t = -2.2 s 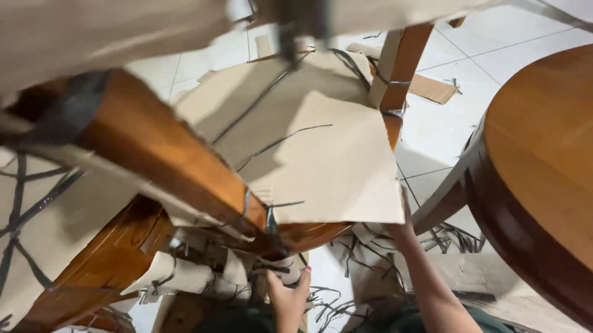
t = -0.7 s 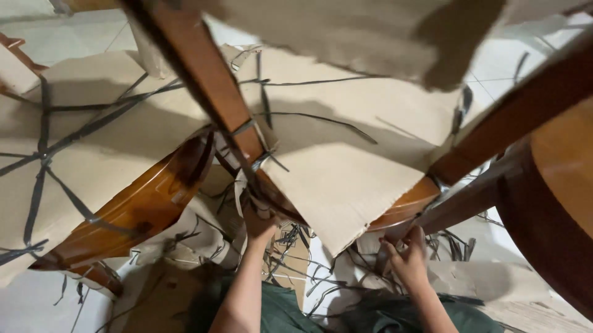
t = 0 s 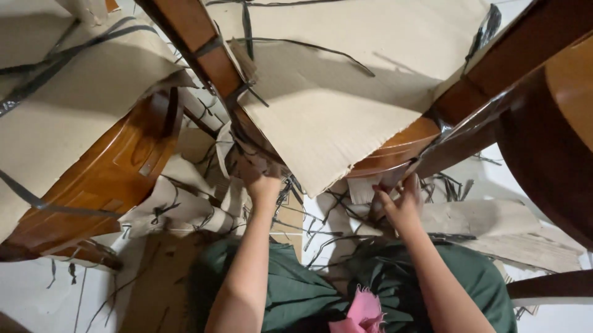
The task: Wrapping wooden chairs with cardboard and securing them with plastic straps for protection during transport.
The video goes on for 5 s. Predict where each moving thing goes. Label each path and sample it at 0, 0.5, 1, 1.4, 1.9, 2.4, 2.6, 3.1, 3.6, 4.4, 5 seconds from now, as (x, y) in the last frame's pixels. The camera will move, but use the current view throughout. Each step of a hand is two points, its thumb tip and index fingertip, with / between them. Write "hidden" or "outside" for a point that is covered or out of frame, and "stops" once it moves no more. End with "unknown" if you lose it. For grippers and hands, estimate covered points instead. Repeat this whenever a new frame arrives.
cardboard-wrapped round wooden chair: (332, 69) (326, 79) (325, 82) (325, 85) (321, 81) stops
small corrugated cardboard piece: (362, 190) (362, 190) (358, 201) (346, 206) (342, 226) (327, 208) (321, 205) (330, 202) (347, 216) (371, 202) (379, 205)
left hand: (273, 166)/(261, 162) (338, 230)/(322, 205) (361, 215)/(357, 200) (343, 226)/(338, 223) (316, 222)/(319, 217) (300, 207)/(309, 204) (305, 209)/(310, 207) (323, 217)/(320, 197) (342, 253)/(354, 218) (355, 215)/(337, 208) (364, 207)/(357, 196)
right hand: (377, 190)/(401, 176) (367, 193)/(377, 185) (367, 193)/(375, 190) (361, 194)/(376, 185) (355, 192)/(368, 183) (345, 236)/(349, 213) (319, 249)/(330, 210) (339, 225)/(343, 228) (343, 246)/(349, 242) (384, 208)/(384, 196) (408, 224)/(407, 203)

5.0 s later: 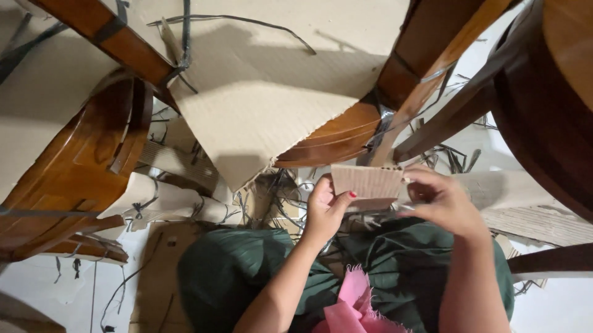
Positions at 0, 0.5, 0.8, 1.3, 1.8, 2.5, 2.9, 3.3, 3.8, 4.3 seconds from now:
small corrugated cardboard piece: (367, 187) (372, 180) (363, 181) (374, 180) (376, 178) (381, 183) (383, 183) (383, 182) (383, 188) (381, 183)
short black plastic strap: (408, 207) (385, 174) (377, 182) (397, 210) (393, 178) (404, 185) (431, 214) (432, 195) (443, 158) (406, 169)
left hand: (353, 190)/(346, 178) (364, 206)/(348, 187) (350, 208)/(344, 209) (352, 210)/(345, 212) (371, 209)/(348, 183) (365, 170)/(346, 175) (360, 170)/(346, 180) (360, 170)/(344, 177) (360, 167)/(347, 179) (364, 170)/(352, 179)
right hand: (399, 206)/(398, 183) (384, 169)/(393, 167) (381, 181)/(389, 174) (387, 190)/(397, 156) (396, 153)/(409, 149) (394, 187)/(403, 170) (471, 213)/(442, 213) (444, 204)/(434, 199) (448, 170)/(445, 170) (398, 155)/(401, 149)

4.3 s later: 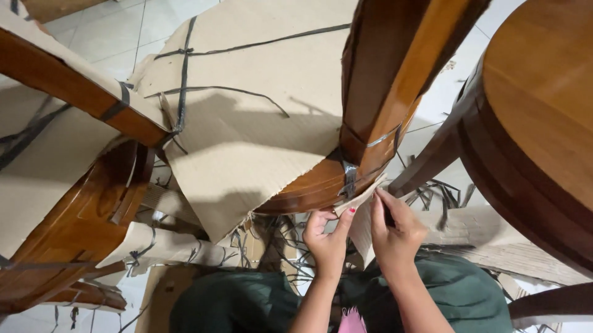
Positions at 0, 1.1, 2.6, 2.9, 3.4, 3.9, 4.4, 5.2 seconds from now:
small corrugated cardboard piece: (364, 225) (386, 250) (379, 258) (379, 258) (377, 242) (372, 225) (363, 223) (360, 225)
short black plastic strap: (385, 211) (365, 206) (348, 211) (347, 211) (349, 210) (366, 198) (357, 208) (344, 207)
left hand: (349, 211)/(338, 220) (352, 243)/(345, 235) (344, 247)/(334, 241) (345, 247)/(334, 239) (350, 228)/(343, 228) (347, 209)/(338, 211) (345, 206)/(332, 209) (320, 221)/(330, 224)
right hand: (377, 198)/(379, 191) (377, 189)/(391, 193) (367, 174)/(379, 177) (361, 180)/(372, 181) (371, 177)/(370, 182) (374, 199)/(398, 180) (365, 202)/(371, 198) (355, 194)/(368, 203)

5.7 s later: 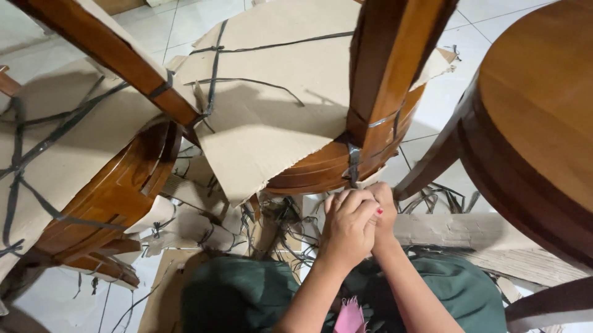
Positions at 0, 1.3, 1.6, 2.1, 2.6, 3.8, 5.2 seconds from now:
small corrugated cardboard piece: (371, 185) (387, 211) (389, 212) (389, 214) (387, 213) (386, 217) (380, 217)
short black plastic strap: hidden (393, 178) (394, 176) (391, 182) (391, 181) (392, 184) (366, 190)
left hand: (379, 209)/(376, 212) (379, 184)/(381, 182) (381, 184)/(381, 182) (381, 183)/(385, 181) (381, 185)/(386, 178) (383, 186)/(389, 178) (371, 194)/(370, 186)
right hand: (364, 199)/(365, 200) (406, 175)/(405, 174) (404, 176)/(401, 178) (395, 193)/(394, 190) (396, 190)/(399, 197) (390, 190)/(393, 194) (388, 192)/(375, 195)

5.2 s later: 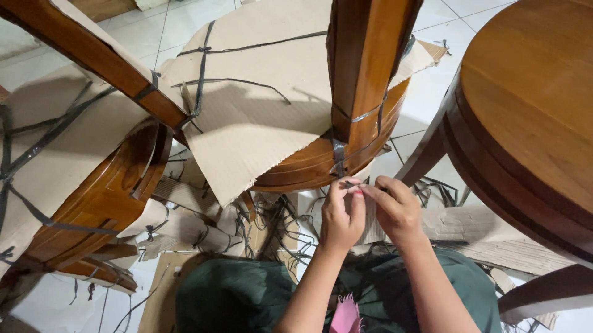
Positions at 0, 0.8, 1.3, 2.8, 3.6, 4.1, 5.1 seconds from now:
left hand: (359, 190)/(358, 181) (365, 193)/(361, 190) (341, 194)/(342, 200) (345, 183)/(340, 183) (348, 184)/(344, 187) (350, 190)/(360, 190) (339, 190)/(346, 189)
right hand: (377, 187)/(364, 190) (368, 185)/(362, 193) (363, 187)/(361, 188) (369, 183)/(374, 186) (368, 176)/(374, 181) (355, 201)/(360, 201) (357, 196)/(354, 197)

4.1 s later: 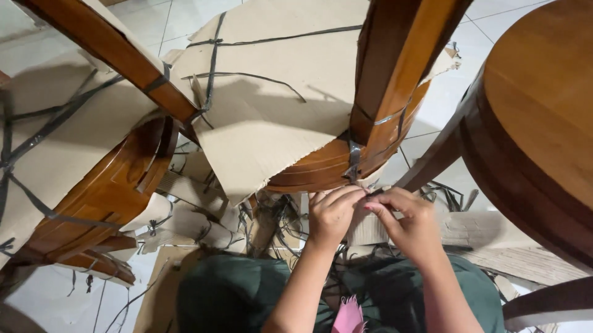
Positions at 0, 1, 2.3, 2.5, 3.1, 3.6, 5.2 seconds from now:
short black plastic strap: (370, 194) (358, 194) (363, 196) (363, 196) (360, 195) (358, 195) (399, 195)
left hand: (359, 193)/(369, 193) (349, 192)/(356, 191) (363, 199)/(350, 196) (363, 201)/(349, 194) (359, 199)/(346, 196) (347, 201)/(338, 206) unknown
right hand: (365, 204)/(370, 205) (365, 199)/(363, 200) (366, 194)/(361, 195) (366, 195)/(361, 196) (363, 196)/(360, 198) (366, 193)/(365, 196) (325, 233)/(328, 223)

